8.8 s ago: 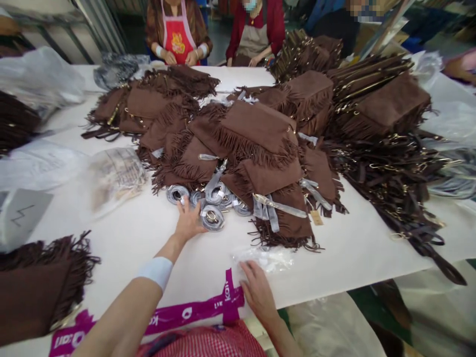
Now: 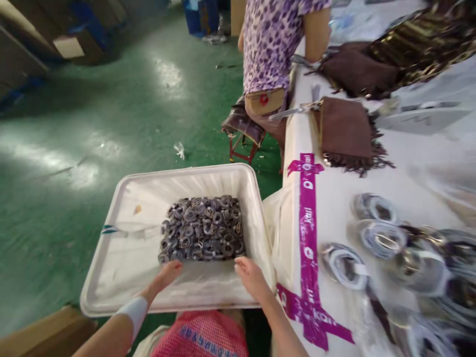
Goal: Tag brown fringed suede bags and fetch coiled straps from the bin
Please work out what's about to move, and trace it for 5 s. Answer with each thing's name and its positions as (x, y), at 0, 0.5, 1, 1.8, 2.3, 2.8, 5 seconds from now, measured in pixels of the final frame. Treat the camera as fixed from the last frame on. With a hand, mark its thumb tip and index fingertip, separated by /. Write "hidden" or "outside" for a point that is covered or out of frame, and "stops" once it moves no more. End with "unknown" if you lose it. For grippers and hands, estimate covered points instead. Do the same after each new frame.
bunch of coiled grey straps: (216, 252) (216, 252) (220, 249) (215, 254) (216, 255) (209, 261) outside
left hand: (185, 269)/(184, 270) (197, 248)/(195, 248) (202, 241)/(200, 243) (210, 247)/(211, 249) (212, 243)/(210, 246) (211, 252)/(209, 255) (327, 319)/(337, 316)

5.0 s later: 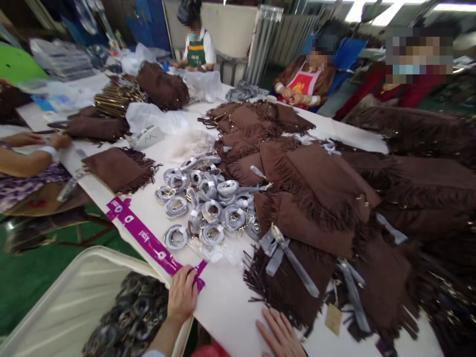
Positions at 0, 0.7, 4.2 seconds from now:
left hand: (193, 282)/(196, 272) (195, 282)/(197, 272) (247, 272)/(248, 270)

